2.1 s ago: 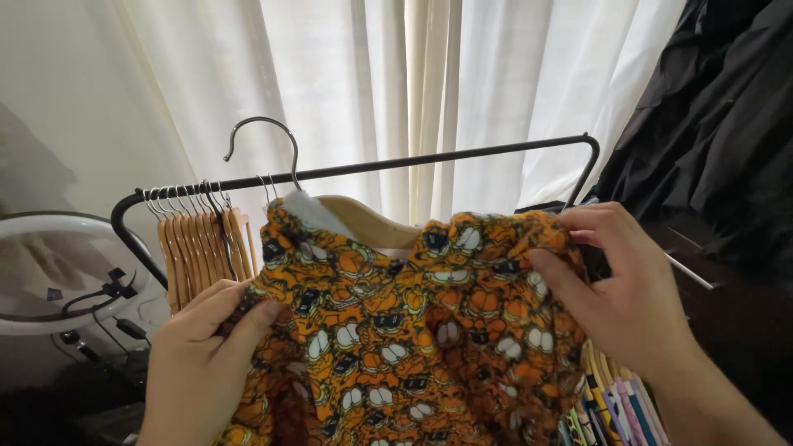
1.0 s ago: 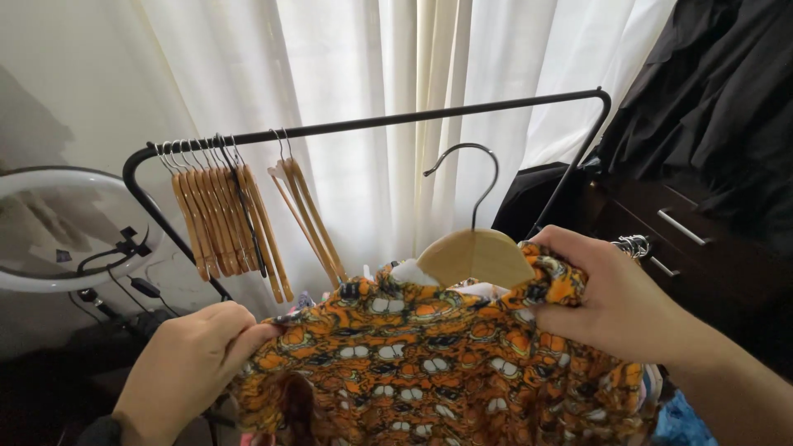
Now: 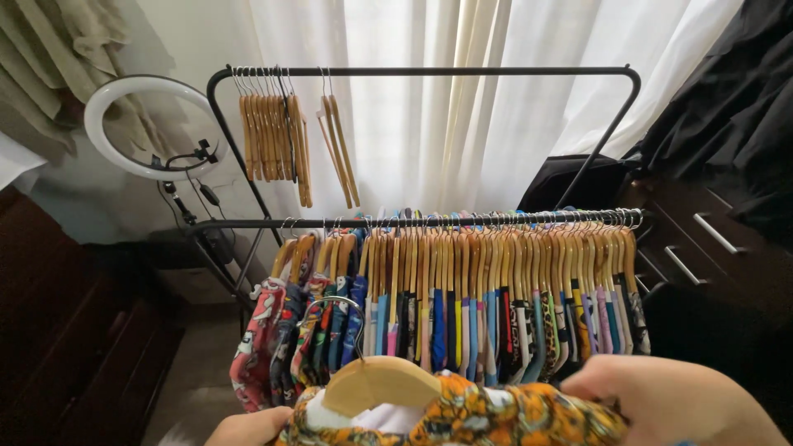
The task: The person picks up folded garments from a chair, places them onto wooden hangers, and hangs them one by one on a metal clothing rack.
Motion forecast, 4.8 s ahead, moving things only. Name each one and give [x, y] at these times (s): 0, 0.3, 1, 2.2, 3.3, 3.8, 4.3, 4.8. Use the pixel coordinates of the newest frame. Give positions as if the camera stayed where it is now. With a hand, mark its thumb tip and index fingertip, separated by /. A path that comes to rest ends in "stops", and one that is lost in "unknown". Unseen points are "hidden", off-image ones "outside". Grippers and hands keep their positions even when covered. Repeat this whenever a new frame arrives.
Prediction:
orange cartoon cat print garment: [477, 421] [413, 402] [384, 404] [227, 395] [264, 373] [254, 366] [236, 350] [236, 350]
wooden hanger: [378, 382] [346, 322] [454, 320] hidden [250, 280] [258, 263] stops
left hand: [294, 431]/[298, 405] [285, 388]/[284, 364] [245, 372]/[251, 355] [189, 370]/[175, 348] [273, 435]/[285, 430] [253, 389]/[273, 382] outside outside
right hand: outside/[557, 438] [542, 396]/[531, 345] [459, 332]/[472, 340] unknown

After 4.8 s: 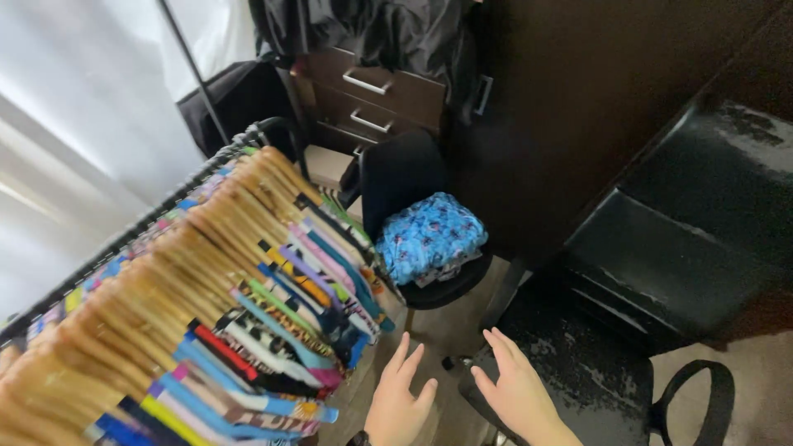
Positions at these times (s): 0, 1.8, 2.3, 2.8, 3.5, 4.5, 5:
blue Stitch print garment: [430, 235] [504, 241] [436, 354] outside hidden outside hidden
left hand: [432, 386]/[421, 343] [413, 281]/[398, 271] [397, 434]/[362, 373] outside unknown

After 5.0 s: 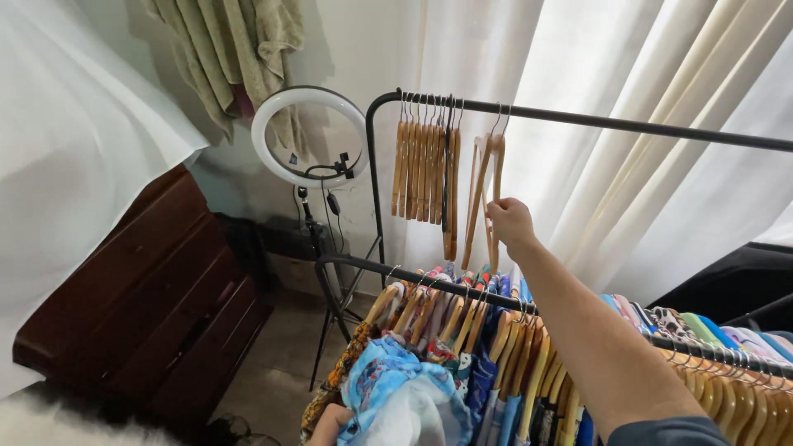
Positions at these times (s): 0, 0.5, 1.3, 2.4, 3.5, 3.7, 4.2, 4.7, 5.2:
blue Stitch print garment: hidden hidden outside [646, 329] [628, 320] [656, 318] [690, 361] [673, 338] [749, 372]
wooden hanger: [496, 192] [570, 190] outside outside outside [742, 274] [766, 311] outside outside
right hand: [488, 203]/[486, 207] [564, 216]/[564, 225] outside outside outside outside/[751, 278] outside/[773, 324] [764, 425]/[721, 403] outside/[775, 289]

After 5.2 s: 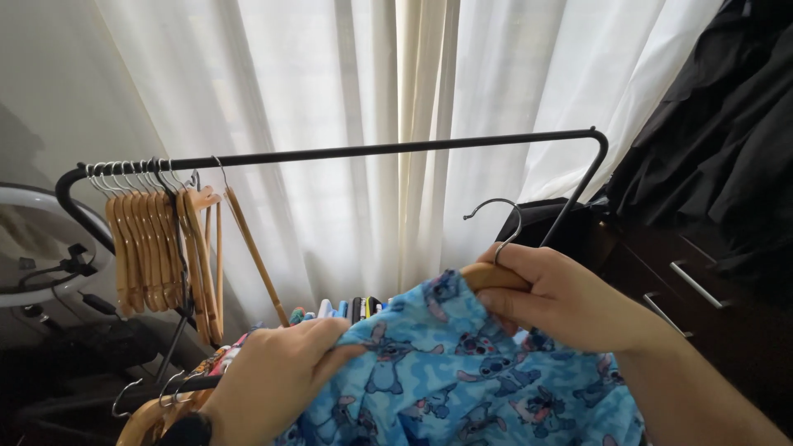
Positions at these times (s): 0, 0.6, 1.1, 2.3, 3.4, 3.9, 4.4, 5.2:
blue Stitch print garment: [458, 378] [388, 428] outside outside outside outside outside outside
wooden hanger: [489, 278] [494, 332] outside outside outside outside outside outside
left hand: [361, 359]/[331, 349] outside/[253, 412] outside outside outside outside outside outside
right hand: [480, 298]/[459, 288] [500, 358]/[484, 340] outside outside outside outside outside outside

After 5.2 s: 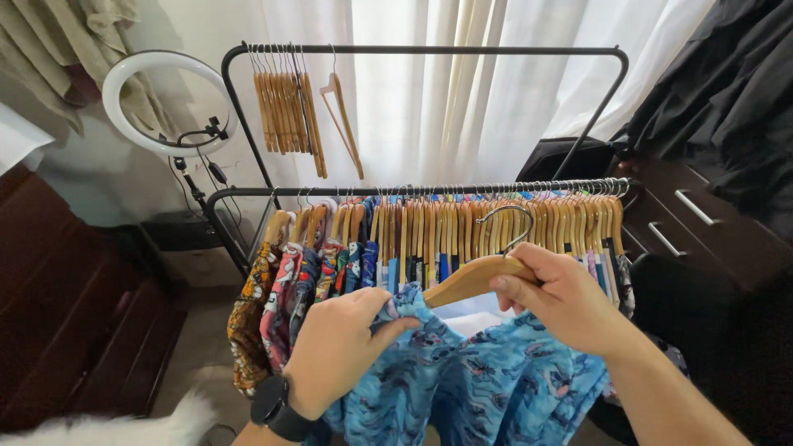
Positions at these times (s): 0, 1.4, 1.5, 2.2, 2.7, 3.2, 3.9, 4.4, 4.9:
blue Stitch print garment: [477, 378] [224, 383] [210, 361] [184, 295] [169, 303] [165, 305] [214, 271] [236, 271] [268, 278]
wooden hanger: [477, 278] [230, 354] [218, 358] [233, 251] [164, 251] [167, 255] [236, 223] [272, 218] [272, 218]
left hand: [414, 326]/[385, 308] [234, 407]/[227, 390] [249, 405]/[252, 391] [220, 325]/[222, 302] [171, 334]/[158, 330] [145, 328]/[139, 319] [240, 290]/[232, 288] [271, 300]/[252, 282] [411, 390]/[407, 346]

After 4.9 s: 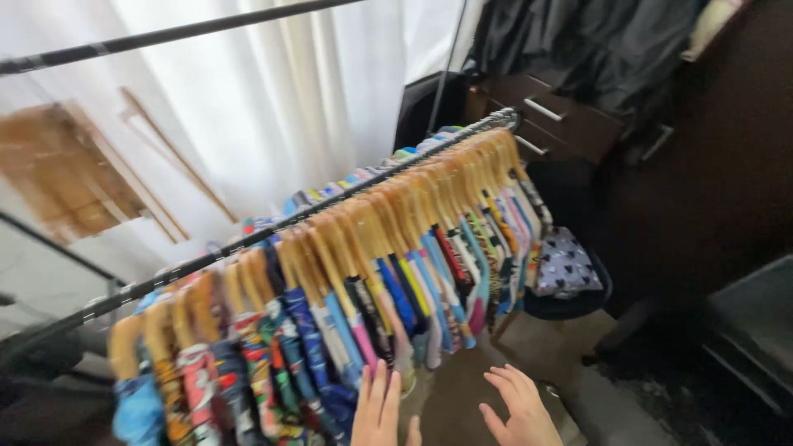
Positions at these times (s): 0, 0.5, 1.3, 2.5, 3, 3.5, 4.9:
gray Snoopy and heart print garment: [564, 264] [564, 264] [561, 263] hidden hidden [409, 393] hidden
wooden hanger: [174, 149] [174, 149] [174, 149] [174, 149] [174, 149] [174, 149] [175, 92]
left hand: [411, 413]/[388, 375] [589, 348]/[587, 308] [567, 289]/[555, 271] unknown
right hand: [484, 409]/[486, 374] [632, 331]/[646, 303] [569, 280]/[571, 292] unknown

